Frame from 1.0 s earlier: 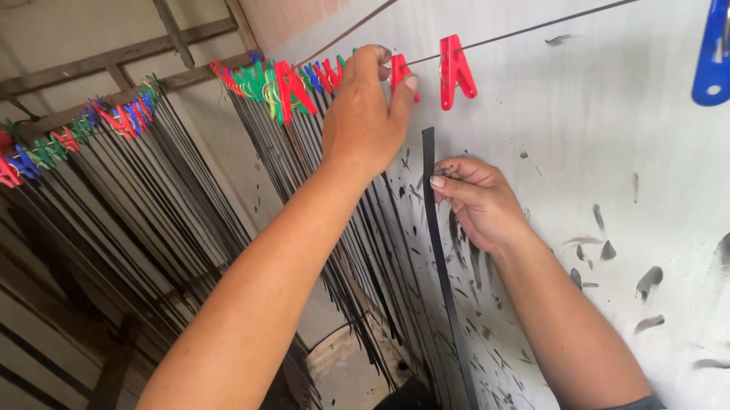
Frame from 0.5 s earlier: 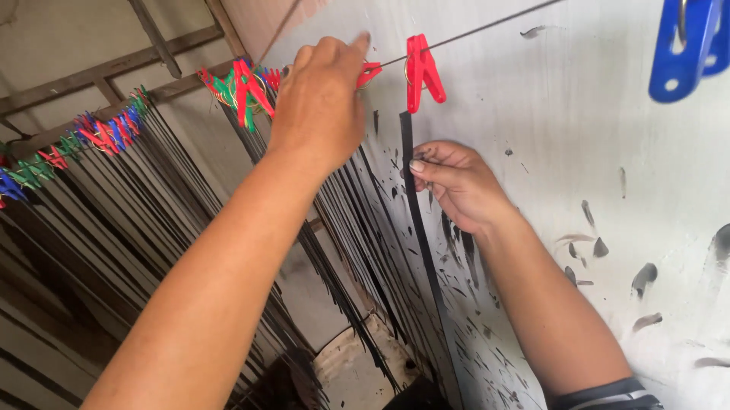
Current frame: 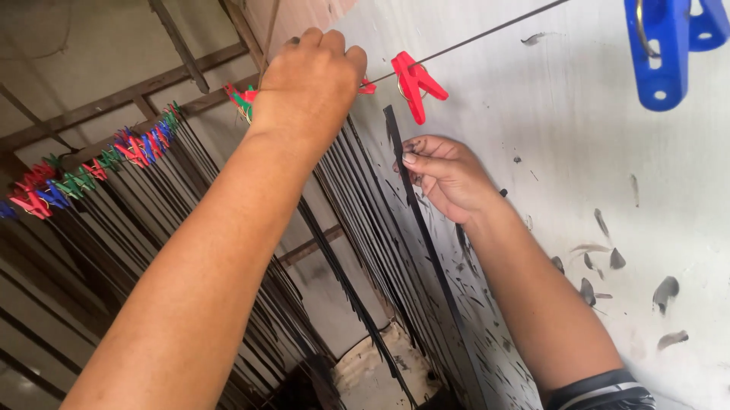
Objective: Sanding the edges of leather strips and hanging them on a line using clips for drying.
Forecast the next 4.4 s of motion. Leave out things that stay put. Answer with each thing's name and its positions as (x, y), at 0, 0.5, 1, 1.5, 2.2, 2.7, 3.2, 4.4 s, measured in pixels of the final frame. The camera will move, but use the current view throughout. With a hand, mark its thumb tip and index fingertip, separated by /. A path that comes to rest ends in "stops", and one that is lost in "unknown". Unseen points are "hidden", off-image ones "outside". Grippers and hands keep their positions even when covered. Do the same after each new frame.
black leather strip: (435, 257) (433, 255) (434, 252) (438, 252) (425, 251) stops
red plastic clip: (366, 87) (370, 101) (373, 103) (372, 95) (363, 87) (356, 89) (353, 92) (350, 87)
left hand: (320, 86)/(337, 78) (327, 81)/(345, 86) (330, 80)/(347, 90) (335, 88)/(364, 73) (354, 71)/(356, 58) (345, 74)/(351, 64) (342, 75)/(348, 66) (362, 373)/(370, 333)
right hand: (405, 161)/(404, 152) (399, 159)/(403, 155) (396, 153)/(395, 147) (398, 153)/(391, 145) (415, 180)/(398, 182) (430, 220)/(410, 225) (438, 241)/(418, 246) (448, 267)/(436, 266)

